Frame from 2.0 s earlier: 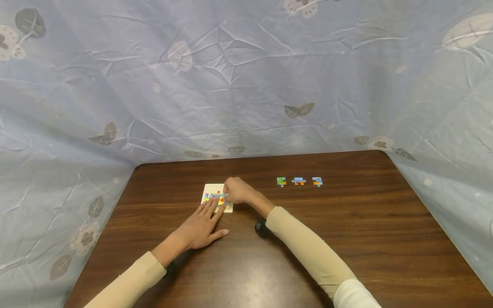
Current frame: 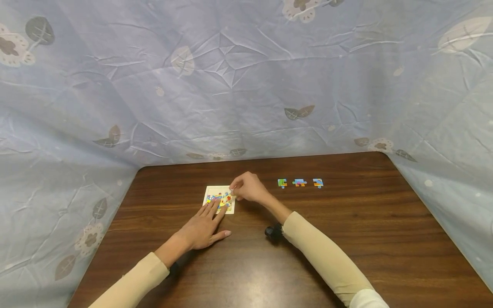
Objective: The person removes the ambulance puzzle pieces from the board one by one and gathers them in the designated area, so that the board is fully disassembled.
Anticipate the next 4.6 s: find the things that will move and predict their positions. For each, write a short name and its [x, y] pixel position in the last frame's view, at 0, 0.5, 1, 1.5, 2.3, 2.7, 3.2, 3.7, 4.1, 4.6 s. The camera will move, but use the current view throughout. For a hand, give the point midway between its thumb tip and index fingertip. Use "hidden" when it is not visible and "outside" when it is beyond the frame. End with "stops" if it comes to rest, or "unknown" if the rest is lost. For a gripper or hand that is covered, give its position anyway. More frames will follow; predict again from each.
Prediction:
puzzle piece with red spot: [229, 197] [245, 187] [262, 186] [287, 185] [321, 192] [322, 196] stops
right hand: [231, 192] [248, 183] [265, 182] [291, 182] [324, 189] [325, 193] stops

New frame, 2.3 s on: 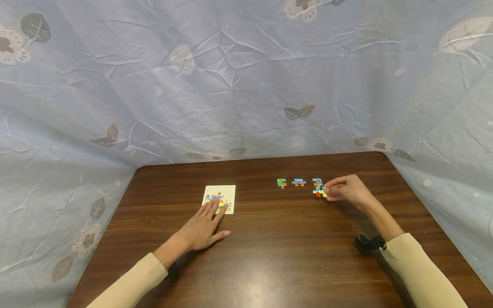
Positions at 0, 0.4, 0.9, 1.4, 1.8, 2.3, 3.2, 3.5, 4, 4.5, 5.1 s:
right hand: [324, 189] [325, 192] [325, 193] [325, 194] [325, 194] [324, 195] [307, 171] [276, 169] [236, 181] [220, 192] [218, 199]

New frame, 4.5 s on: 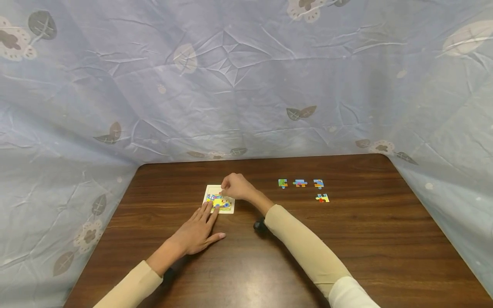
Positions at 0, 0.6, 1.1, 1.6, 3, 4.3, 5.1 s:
yellow cross-shaped puzzle piece: [218, 200] [217, 201] [216, 200] [217, 200] [239, 179] [304, 193] [304, 196]
right hand: [221, 192] [219, 198] [219, 197] [219, 197] [240, 175] [306, 189] [306, 192]

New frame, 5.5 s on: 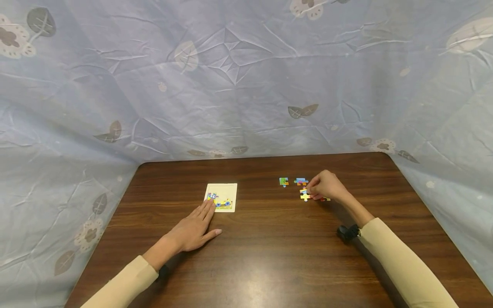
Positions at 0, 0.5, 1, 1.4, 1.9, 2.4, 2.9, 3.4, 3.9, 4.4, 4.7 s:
right hand: [307, 190] [305, 191] [305, 192] [305, 191] [279, 170] [233, 182] [215, 193] stops

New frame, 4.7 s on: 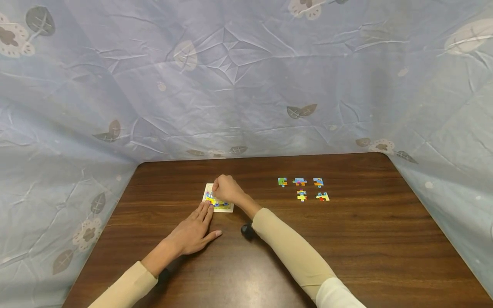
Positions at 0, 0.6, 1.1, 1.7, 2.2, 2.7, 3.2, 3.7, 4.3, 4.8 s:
purple, blue and yellow puzzle piece: [209, 195] [208, 197] [206, 197] [213, 188] [226, 186] [249, 185] [272, 186] [284, 190] stops
right hand: [214, 193] [211, 197] [210, 197] [216, 186] [229, 183] [252, 182] [274, 183] [287, 188] stops

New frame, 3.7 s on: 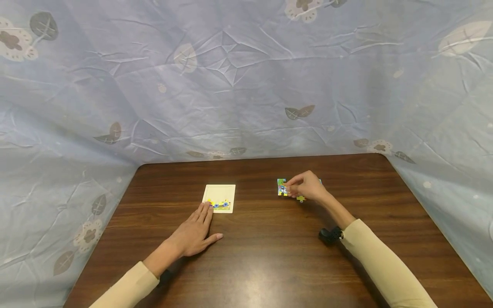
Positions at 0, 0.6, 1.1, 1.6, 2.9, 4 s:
right hand: [286, 188] [287, 191] [286, 192] [286, 193] [274, 179] [227, 203]

